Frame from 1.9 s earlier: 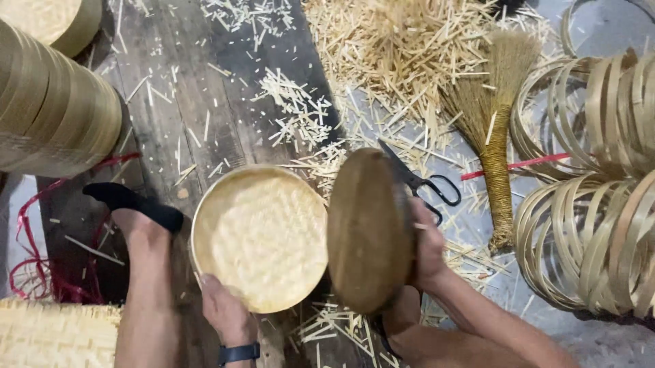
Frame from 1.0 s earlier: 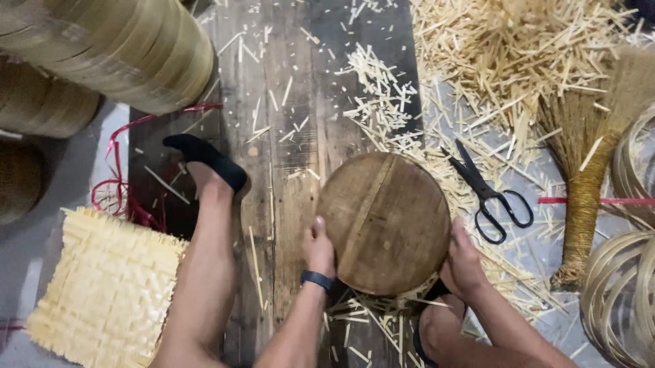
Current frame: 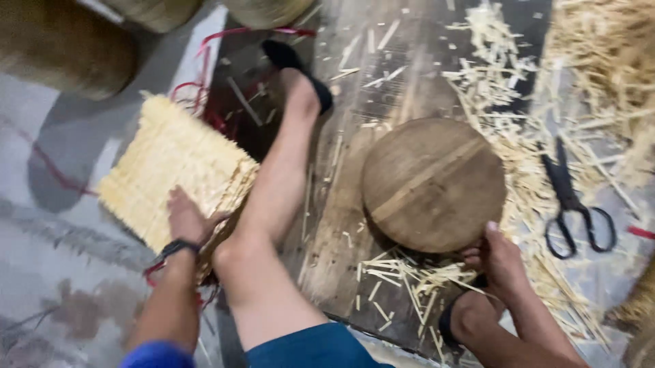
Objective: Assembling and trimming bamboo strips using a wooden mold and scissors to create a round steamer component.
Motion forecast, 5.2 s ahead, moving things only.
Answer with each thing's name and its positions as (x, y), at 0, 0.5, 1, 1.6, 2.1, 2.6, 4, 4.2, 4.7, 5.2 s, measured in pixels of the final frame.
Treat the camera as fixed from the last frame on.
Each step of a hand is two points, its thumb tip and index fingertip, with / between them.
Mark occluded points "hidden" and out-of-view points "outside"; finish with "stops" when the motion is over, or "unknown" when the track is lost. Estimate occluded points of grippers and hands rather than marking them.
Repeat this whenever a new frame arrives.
square woven bamboo mat: (176, 174) (152, 169) (443, 197) (445, 187) (481, 200) (441, 183) (366, 126) (382, 132) (470, 182) (450, 175)
square woven bamboo mat: hidden (167, 147) (362, 61) (389, 59) stops
left hand: (222, 212)/(176, 188) (169, 167)/(168, 162) (415, 283)/(433, 269) (369, 189)/(358, 188) (457, 258)/(457, 255) (362, 186)/(345, 178) (250, 179)/(265, 153) (314, 184)/(306, 158) (372, 193)/(359, 181) (369, 190)/(361, 184)
right hand: (489, 223)/(468, 239) (498, 227)/(483, 244) (503, 215)/(509, 220) (467, 206)/(501, 183) (425, 229)/(430, 196) (446, 224)/(457, 194) (598, 246)/(621, 223) (622, 218)/(623, 198) (482, 220)/(499, 206) (437, 226)/(447, 191)

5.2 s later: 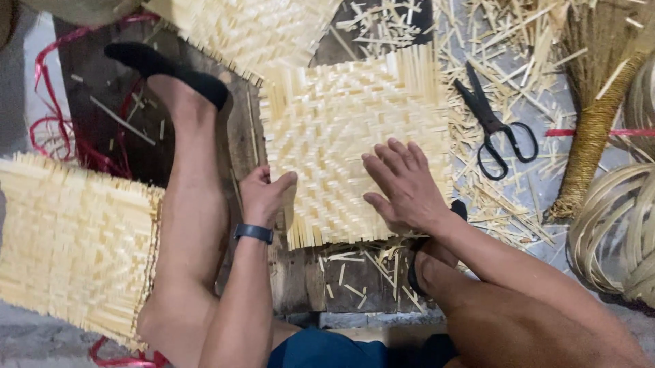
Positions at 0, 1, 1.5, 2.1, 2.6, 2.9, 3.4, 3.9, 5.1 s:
square woven bamboo mat: (355, 148) (358, 145) (369, 145) (357, 145) (367, 136) (381, 138) (359, 148) (383, 141) (376, 141)
left hand: (293, 175)/(284, 169) (304, 175)/(303, 175) (311, 191)/(314, 190) (294, 173)/(271, 165) (371, 201)/(363, 157) (375, 201)/(368, 158) (372, 192)/(370, 178) (372, 207)/(365, 166) (336, 214)/(319, 183)
right hand: (366, 197)/(367, 156) (364, 194)/(359, 155) (370, 195)/(361, 162) (366, 192)/(361, 154) (436, 151)/(457, 120) (434, 85)/(438, 95) (372, 170)/(385, 145) (436, 67)/(436, 65) outside

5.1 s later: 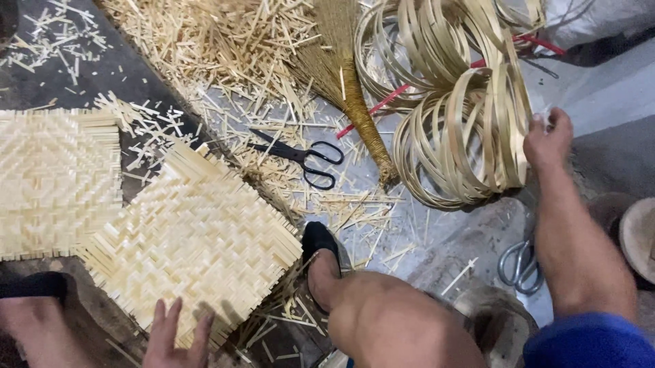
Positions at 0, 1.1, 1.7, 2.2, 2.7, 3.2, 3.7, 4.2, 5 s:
square woven bamboo mat: (191, 245) (76, 353) stops
thin bamboo hoop: hidden (163, 220) (185, 300) (88, 286) (154, 303) (163, 267) (185, 251) (189, 246) (204, 242)
left hand: (210, 321)/(181, 305) (5, 325)/(55, 275) (79, 337)/(105, 348) outside (38, 347)/(60, 358) (81, 334)/(96, 327) (129, 308)/(122, 303) (139, 297)/(131, 292) (156, 300)/(152, 297)
right hand: (537, 118)/(554, 111) (267, 119)/(273, 127) (167, 193)/(180, 217) (179, 193)/(175, 224) (199, 210)/(224, 231) (220, 205)/(221, 196) (231, 202)/(231, 192) (232, 200)/(235, 190) (250, 193)/(255, 192)

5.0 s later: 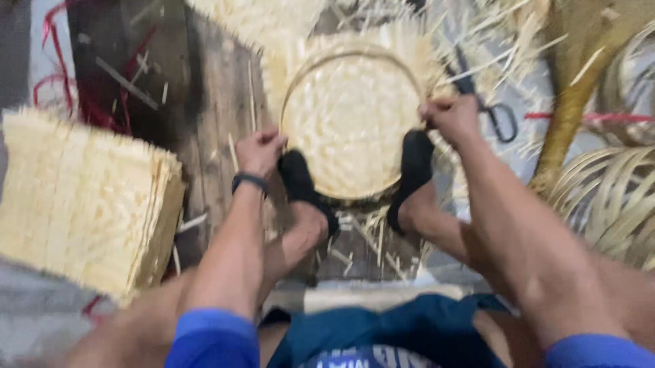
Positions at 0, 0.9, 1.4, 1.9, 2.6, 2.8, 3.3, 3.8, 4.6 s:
square woven bamboo mat: (353, 121) (393, 101) (390, 112) (381, 125) (371, 129) (370, 132) (352, 141) (366, 116) (379, 183)
thin bamboo hoop: (353, 123) (373, 138) (372, 138) (370, 140) (363, 139) (363, 141) (349, 143) (366, 117) (381, 157)
left hand: (284, 141)/(279, 137) (349, 57)/(349, 52) (355, 51)/(349, 59) (357, 47)/(347, 62) (351, 50)/(341, 70) (347, 48)/(333, 74) (288, 87)/(296, 95) (263, 109)/(259, 110) (255, 123)/(290, 114)
right hand: (422, 109)/(425, 112) (350, 146)/(349, 128) (383, 27)/(384, 37) (434, 54)/(425, 47) (424, 71)/(411, 97) (424, 78)/(412, 104) (431, 81)/(426, 99) outside/(623, 60) (514, 97)/(472, 106)

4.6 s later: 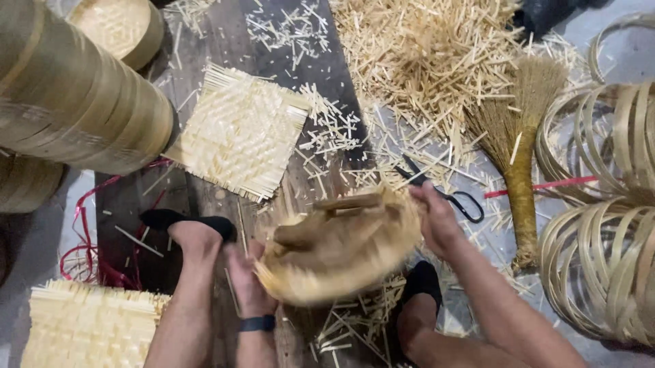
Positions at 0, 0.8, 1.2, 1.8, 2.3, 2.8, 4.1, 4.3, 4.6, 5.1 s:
round wooden mold: (340, 233) (333, 239) (322, 235) (322, 237) (327, 235) (325, 241) (332, 238) (330, 241) (327, 232) (328, 238)
square woven bamboo mat: (343, 274) (374, 287) (319, 183) (296, 291) (285, 280) (355, 300) (280, 271) (278, 272) (318, 176) (321, 185)
thin bamboo hoop: (340, 250) (334, 240) (321, 234) (323, 237) (327, 235) (325, 243) (332, 238) (330, 242) (327, 233) (328, 239)
black scissors: (442, 192) (431, 198) (430, 216) (398, 204) (397, 193) (398, 202) (401, 197) (383, 199) (402, 192) (393, 198)
left hand: (230, 249)/(260, 232) (358, 213)/(305, 210) (361, 233)/(333, 198) (358, 251)/(343, 207) (357, 267)/(357, 222) (369, 240)/(326, 226) (350, 276)/(349, 234) (375, 236)/(324, 215) (362, 258)/(333, 212) (355, 277)/(347, 223)
right hand: (430, 180)/(405, 192) (442, 224)/(449, 204) (434, 243)/(437, 231) (415, 222)/(418, 204) (411, 199)/(420, 190) (410, 213)/(425, 205) (420, 200)/(429, 195) (389, 214)/(412, 202) (423, 210)/(425, 202) (412, 203)/(420, 200)

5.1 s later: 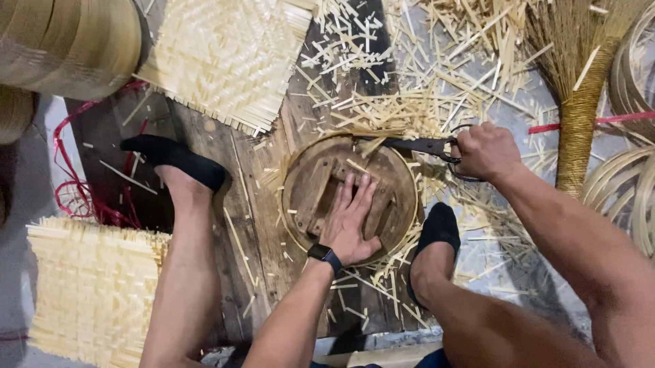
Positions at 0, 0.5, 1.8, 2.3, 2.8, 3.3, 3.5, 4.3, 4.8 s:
round wooden mold: (349, 199) (349, 204) (349, 209) (348, 211) (346, 215) stops
square woven bamboo mat: (343, 134) (326, 141) hidden hidden hidden hidden hidden hidden hidden
thin bamboo hoop: (349, 200) (349, 205) (350, 210) (348, 212) (346, 216) (348, 215) (348, 221) (355, 216) (346, 216)
black scissors: (432, 147) (441, 154) (426, 154) (421, 153) (402, 151) (449, 122) (493, 114) (480, 124) (480, 124)
left hand: (377, 245)/(372, 184) (392, 212)/(343, 181) (366, 254)/(365, 202) (342, 257)/(370, 216) (342, 252)/(369, 233) (340, 255)/(366, 240) (358, 243)/(351, 246) (365, 143)/(356, 143) (293, 182)/(287, 182)
right hand: (455, 154)/(466, 150) (465, 157)/(479, 154) (447, 152)/(459, 153) (448, 153)/(453, 153) (433, 158)/(438, 152) (480, 138)/(483, 131) (495, 142)/(534, 124) (413, 197)/(419, 202) (433, 189)/(438, 170)

